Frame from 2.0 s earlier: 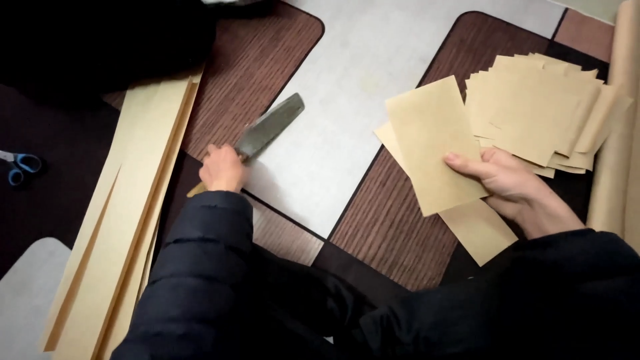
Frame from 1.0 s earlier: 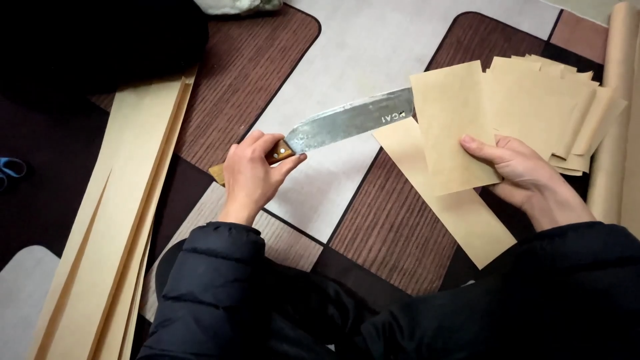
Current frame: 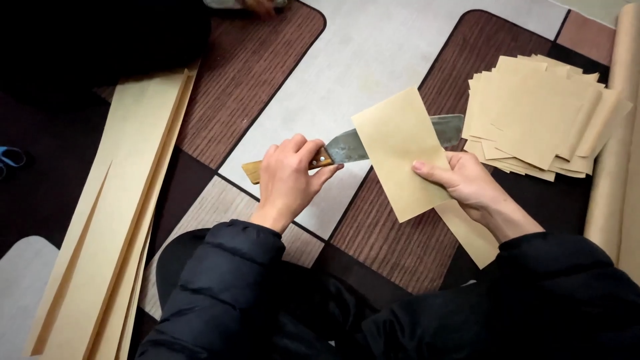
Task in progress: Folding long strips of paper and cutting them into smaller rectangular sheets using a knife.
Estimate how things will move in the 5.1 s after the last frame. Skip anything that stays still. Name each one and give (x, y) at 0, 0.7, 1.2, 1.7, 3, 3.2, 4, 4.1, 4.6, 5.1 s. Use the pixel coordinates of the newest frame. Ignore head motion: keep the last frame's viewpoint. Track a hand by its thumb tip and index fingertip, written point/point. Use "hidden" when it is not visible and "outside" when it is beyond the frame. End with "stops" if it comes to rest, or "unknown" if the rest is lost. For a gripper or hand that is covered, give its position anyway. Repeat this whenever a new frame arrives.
wooden-handled knife: (350, 147) (332, 133) (333, 135) (335, 134) (326, 141) (319, 144) (331, 143) (327, 138) (351, 143) (333, 137)
folded brown paper sheet: (402, 153) (421, 144) (415, 148) (410, 150) (404, 165) (412, 169) (399, 177) (408, 170) (401, 170) (400, 177)
left hand: (338, 167)/(322, 148) (319, 157)/(302, 137) (319, 158)/(304, 136) (320, 158)/(304, 135) (316, 163)/(302, 140) (311, 166)/(296, 145) (320, 165)/(307, 144) (314, 165)/(304, 141) (337, 164)/(325, 141) (319, 157)/(306, 133)
right hand: (417, 167)/(419, 173) (434, 161)/(439, 165) (430, 164)/(435, 167) (425, 164)/(430, 168) (414, 174)/(420, 178) (421, 175)/(425, 178) (400, 184)/(414, 192) (417, 179)/(426, 183) (412, 178)/(424, 184) (409, 185)/(419, 191)

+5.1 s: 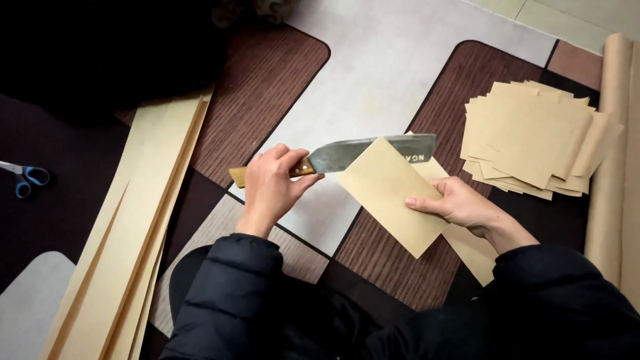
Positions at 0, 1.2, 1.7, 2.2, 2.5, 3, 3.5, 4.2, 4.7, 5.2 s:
wooden-handled knife: (333, 158) (266, 168) stops
folded brown paper sheet: (397, 196) (384, 185) (382, 177) (534, 153) (526, 142) (508, 137) stops
brown paper strip: (453, 212) (453, 212) (453, 212) (453, 212) (453, 212) (463, 214) (434, 200) (331, 181) (383, 188) (370, 195)
left hand: (319, 177)/(307, 154) (373, 200)/(364, 216) (362, 201)/(354, 197) (355, 201)/(356, 199) (356, 200)/(357, 200) (355, 207)/(349, 200) (358, 209)/(350, 201) (269, 153)/(272, 156) (353, 201)/(370, 163) (378, 219)/(369, 191)
right hand: (408, 203)/(417, 208) (394, 197)/(394, 198) (403, 198)/(406, 200) (551, 182)/(559, 167) (560, 168)/(584, 164) (439, 213)/(460, 181) (440, 190)/(440, 190) (408, 211)/(407, 205) (400, 191)/(400, 195) (402, 197)/(401, 201)

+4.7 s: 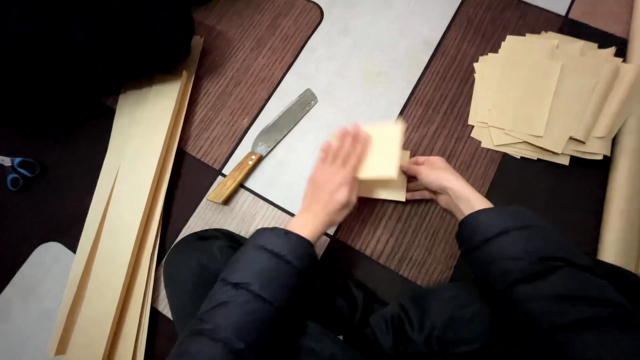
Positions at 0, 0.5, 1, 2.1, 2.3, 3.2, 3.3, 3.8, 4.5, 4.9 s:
brown paper strip: (368, 163) (359, 170) (357, 168) (362, 163) (366, 161) (364, 163) (365, 163) (364, 166) (359, 158) (356, 153)
left hand: (350, 178)/(365, 137) (377, 195)/(368, 167) (372, 195)/(371, 166) (370, 188)/(365, 160) (348, 174)/(341, 148) (345, 178)/(337, 152) (345, 178)/(337, 152) (346, 181)/(339, 155) (329, 159)/(330, 138) (331, 168)/(332, 135)

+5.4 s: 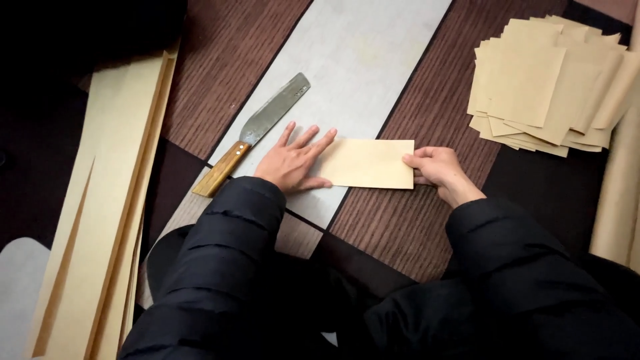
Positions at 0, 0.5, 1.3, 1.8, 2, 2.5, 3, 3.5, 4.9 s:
wooden-handled knife: (252, 133) (252, 133) (252, 133) (252, 133) (252, 133) (252, 134) (264, 116) (288, 113) (333, 130)
brown paper strip: (367, 163) (368, 145) (368, 210) (376, 204) (381, 196) (416, 133) (432, 122) (443, 108) (388, 144)
left hand: (332, 186)/(332, 129) (325, 124)/(317, 113) (347, 164)/(344, 183) (340, 158)/(339, 181) (305, 125)/(319, 148) (241, 162)/(225, 147) (249, 151)/(243, 131) (279, 143)/(262, 122) (316, 149)/(305, 131)
right hand: (405, 156)/(412, 158) (415, 137)/(423, 139) (389, 212)/(398, 220) (393, 207)/(405, 217) (399, 203)/(410, 212) (431, 148)/(432, 152) (448, 136)/(446, 145) (459, 123)/(452, 129) (403, 160)/(410, 163)

